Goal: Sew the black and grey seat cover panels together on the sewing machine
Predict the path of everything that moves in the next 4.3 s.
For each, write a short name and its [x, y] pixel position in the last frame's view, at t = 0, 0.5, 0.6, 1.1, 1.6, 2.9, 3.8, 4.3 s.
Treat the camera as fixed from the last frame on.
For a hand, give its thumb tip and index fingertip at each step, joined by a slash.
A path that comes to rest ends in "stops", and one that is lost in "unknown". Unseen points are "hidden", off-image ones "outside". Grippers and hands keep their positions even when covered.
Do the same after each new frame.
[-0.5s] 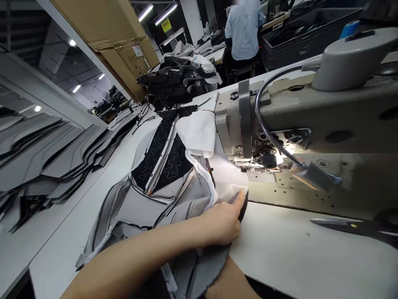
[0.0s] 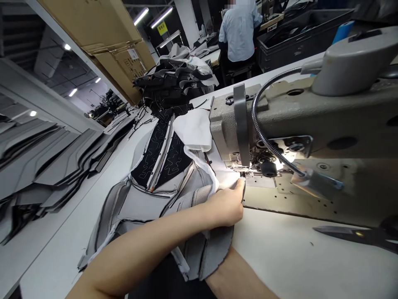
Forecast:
grey seat cover with black quilted section: [169, 193] [167, 190] [166, 190] [169, 187] [172, 180] [170, 173] [165, 171] [173, 176]
black fabric panel: hidden [182, 275] [183, 280] [201, 269] [218, 262] [228, 264] [205, 240] [219, 265]

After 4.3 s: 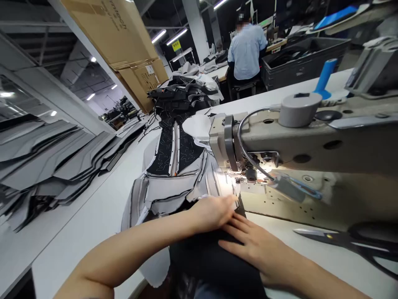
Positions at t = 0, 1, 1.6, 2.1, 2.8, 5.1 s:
black fabric panel: [211, 253] [207, 246] stops
left hand: [226, 212]/[233, 202] [218, 207]/[230, 199] [226, 201]/[234, 193] [229, 193]/[235, 189] [225, 196]/[235, 184] unknown
right hand: [249, 267]/[218, 244] [246, 262]/[220, 250] [252, 262]/[220, 247] [222, 227]/[210, 218] [229, 251]/[209, 232] [225, 232]/[211, 215]

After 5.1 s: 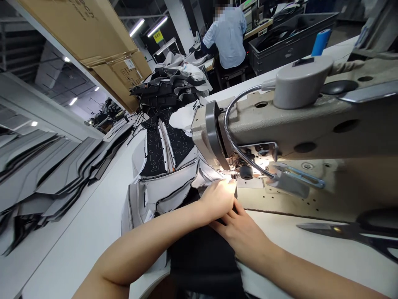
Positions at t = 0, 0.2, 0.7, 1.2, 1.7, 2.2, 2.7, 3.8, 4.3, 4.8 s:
grey seat cover with black quilted section: hidden [171, 173] [170, 172] [169, 173] [168, 174] [169, 174] [169, 172] [175, 164] [172, 165] [170, 161]
black fabric panel: [205, 253] [210, 256] [213, 255] [215, 250] [219, 253] [214, 254] [211, 255] [209, 251] [205, 253] [204, 254]
right hand: [224, 236]/[208, 219] [230, 229]/[219, 214] [243, 223]/[232, 222] [249, 187]/[240, 182] [250, 190]/[237, 181] [252, 217]/[238, 212] [235, 237]/[224, 227] [231, 263]/[212, 254] [228, 256]/[211, 245] [227, 259]/[214, 239]

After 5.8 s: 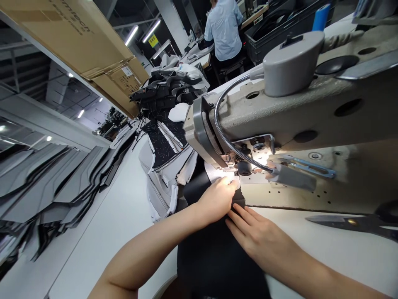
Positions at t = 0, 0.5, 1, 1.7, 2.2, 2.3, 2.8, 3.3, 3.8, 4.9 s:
grey seat cover with black quilted section: [171, 159] [172, 159] [172, 162] [164, 160] [163, 161] [162, 162] [170, 159] stops
black fabric panel: [215, 253] [216, 250] [218, 250] [191, 233] [192, 241] [200, 244] [220, 243] [219, 239] [221, 239] [215, 246]
left hand: [229, 191]/[235, 191] [227, 188]/[234, 186] [233, 186]/[234, 185] [190, 170]/[199, 187] [199, 169]/[204, 194] [211, 175]/[215, 198] [221, 181]/[225, 177] [226, 182]/[233, 181] [225, 179]/[232, 180] [227, 185]/[231, 184]
right hand: [241, 235]/[227, 220] [238, 227]/[226, 212] [245, 212]/[229, 200] [241, 184]/[237, 183] [238, 184]/[237, 185] [235, 186]/[237, 189] [252, 202]/[235, 193] [251, 205]/[233, 189] [254, 205]/[232, 189] [256, 209]/[234, 195]

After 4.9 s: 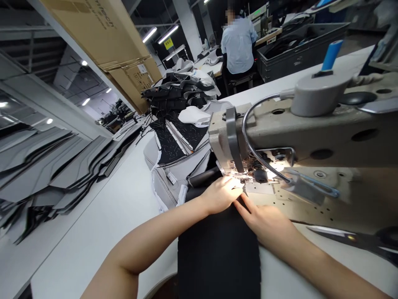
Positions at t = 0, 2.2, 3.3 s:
grey seat cover with black quilted section: [183, 156] [128, 242] [149, 213]
black fabric panel: [218, 248] hidden [220, 237]
left hand: [234, 190]/[237, 189] [211, 266]/[223, 224] [224, 186]/[234, 186]

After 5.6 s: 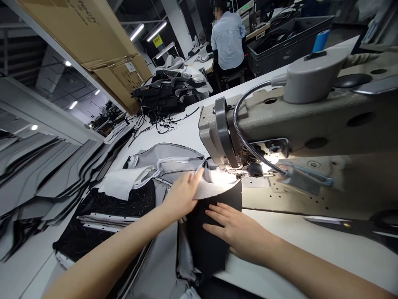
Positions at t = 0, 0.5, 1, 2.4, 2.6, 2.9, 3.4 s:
grey seat cover with black quilted section: [143, 216] [147, 227] [144, 230] [157, 223] [158, 221] stops
black fabric panel: [210, 233] [217, 266] hidden [237, 196] [237, 197] [239, 195] [229, 201]
left hand: [195, 195]/[204, 171] [214, 235]/[216, 232] [229, 245]/[233, 240] [228, 194]/[234, 192] [232, 194]/[237, 191] [235, 190]/[237, 188] [212, 208]/[227, 184]
right hand: [222, 240]/[204, 227] [230, 253]/[214, 245] [223, 201]/[218, 197] [243, 236]/[234, 225] [242, 234]/[234, 223] [242, 243]/[234, 228] [204, 236]/[206, 251]

